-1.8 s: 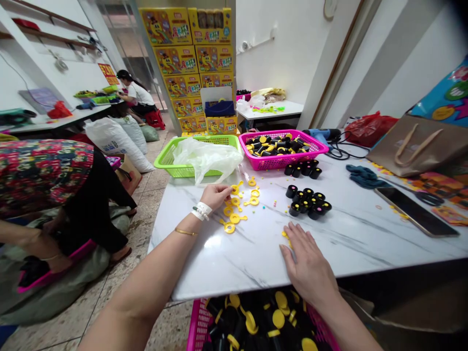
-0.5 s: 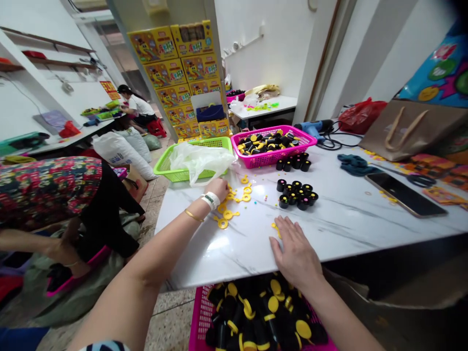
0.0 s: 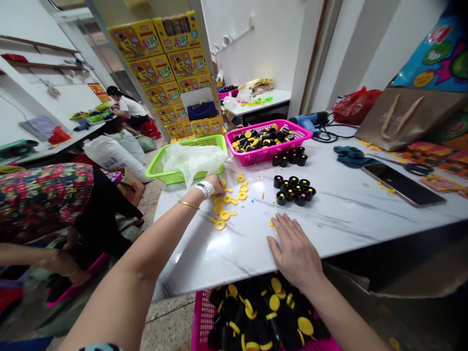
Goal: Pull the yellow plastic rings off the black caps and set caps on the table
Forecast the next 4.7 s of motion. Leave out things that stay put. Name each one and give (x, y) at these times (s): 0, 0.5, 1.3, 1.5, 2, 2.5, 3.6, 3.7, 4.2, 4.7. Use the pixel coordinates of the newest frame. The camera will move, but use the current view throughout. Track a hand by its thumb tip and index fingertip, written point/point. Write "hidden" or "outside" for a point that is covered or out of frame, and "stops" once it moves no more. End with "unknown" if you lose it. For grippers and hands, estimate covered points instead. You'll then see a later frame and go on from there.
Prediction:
small yellow plastic piece: (272, 223) (272, 223) (272, 223) (272, 223) (272, 223) (272, 223) (252, 255) (251, 269) (235, 263) (222, 264)
left hand: (226, 188)/(221, 188) (223, 190)/(220, 190) (226, 190)/(228, 190) (239, 193)/(241, 194) (248, 201)/(248, 195) (254, 297)/(275, 300) (258, 262)/(253, 256) (258, 266)/(250, 267) (250, 265)/(252, 254) (249, 264)/(255, 253)
right hand: (272, 236)/(273, 219) (274, 235)/(277, 218) (273, 236)/(275, 221) (273, 236)/(275, 221) (272, 231)/(274, 215) (272, 233)/(273, 217) (254, 246)/(248, 244) (250, 254)/(244, 252) (233, 262)/(226, 256) (224, 261)/(212, 257)

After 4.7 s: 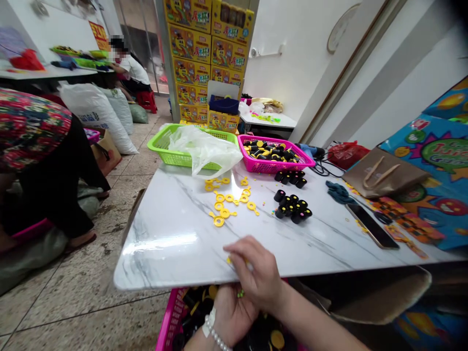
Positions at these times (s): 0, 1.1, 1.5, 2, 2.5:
left hand: (239, 268)/(247, 258) (243, 273)/(255, 270) (243, 276)/(252, 278) (242, 275)/(251, 279) (246, 278)/(259, 281)
right hand: (232, 258)/(221, 251) (254, 195)/(246, 190) (254, 191)/(254, 188) (225, 183)/(225, 186) (238, 187)/(239, 190)

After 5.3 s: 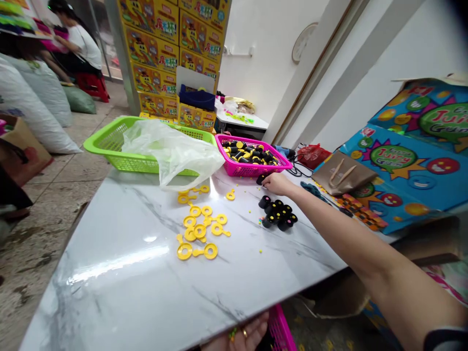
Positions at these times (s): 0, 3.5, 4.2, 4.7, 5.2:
handful of small colored beads: (233, 334) hidden outside (226, 341) (234, 342)
left hand: (240, 304)/(252, 291) (245, 301)/(258, 287) outside/(205, 338) (228, 312)/(245, 297) (241, 315)/(251, 302)
right hand: (267, 185)/(262, 187) (272, 191)/(271, 191) (275, 195)/(284, 199) (267, 269)/(263, 272) (255, 287)/(250, 289)

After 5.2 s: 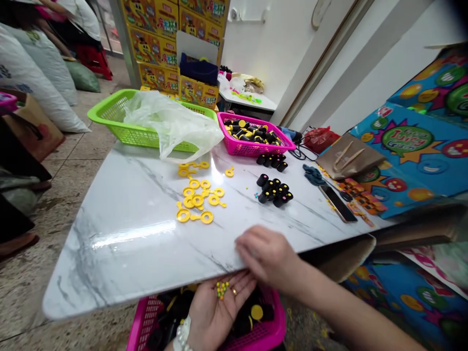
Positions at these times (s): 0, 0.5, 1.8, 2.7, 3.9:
handful of small colored beads: (222, 289) (239, 285) (193, 301) (218, 296) (225, 292)
left hand: (231, 270)/(240, 261) (247, 268)/(259, 266) (195, 273)/(215, 260) (228, 277)/(243, 276) (233, 272)/(243, 262)
right hand: (242, 246)/(238, 249) (258, 188)/(254, 190) (237, 263)/(232, 258) (249, 191)/(241, 191) (236, 255)/(232, 256)

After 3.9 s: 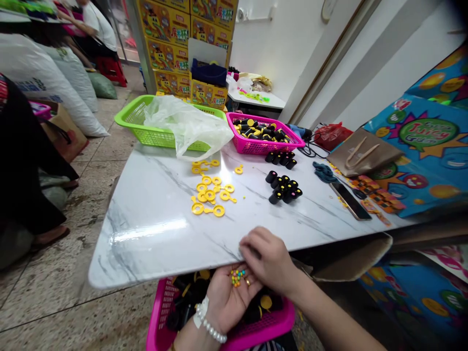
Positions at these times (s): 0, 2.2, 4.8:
handful of small colored beads: (237, 277) (237, 293) hidden
left hand: (244, 260)/(253, 251) (243, 269)/(251, 261) (274, 311)/(272, 299)
right hand: (246, 243)/(243, 245) (245, 302)/(245, 302) unknown

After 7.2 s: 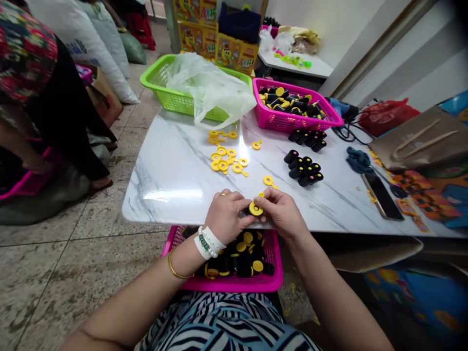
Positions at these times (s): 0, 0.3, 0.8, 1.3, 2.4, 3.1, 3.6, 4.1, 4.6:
black cap with yellow ring: (254, 209) (255, 210) (254, 209) (254, 208) (257, 209) (257, 209) (258, 207) (258, 211) (263, 227)
left hand: (257, 217)/(254, 207) (255, 217)/(249, 214) (254, 217)/(249, 211) (254, 217)/(247, 213) (259, 218)/(256, 215) (257, 218)/(258, 212) (260, 213)/(261, 205) (260, 219)/(260, 204) (264, 236)/(263, 223)
right hand: (253, 198)/(262, 203) (255, 199)/(263, 204) (258, 198)/(264, 204) (253, 197)/(262, 203) (259, 198)/(265, 204) (257, 199)/(264, 205) (259, 198)/(266, 205) (261, 204)/(263, 206) (250, 235)/(258, 221)

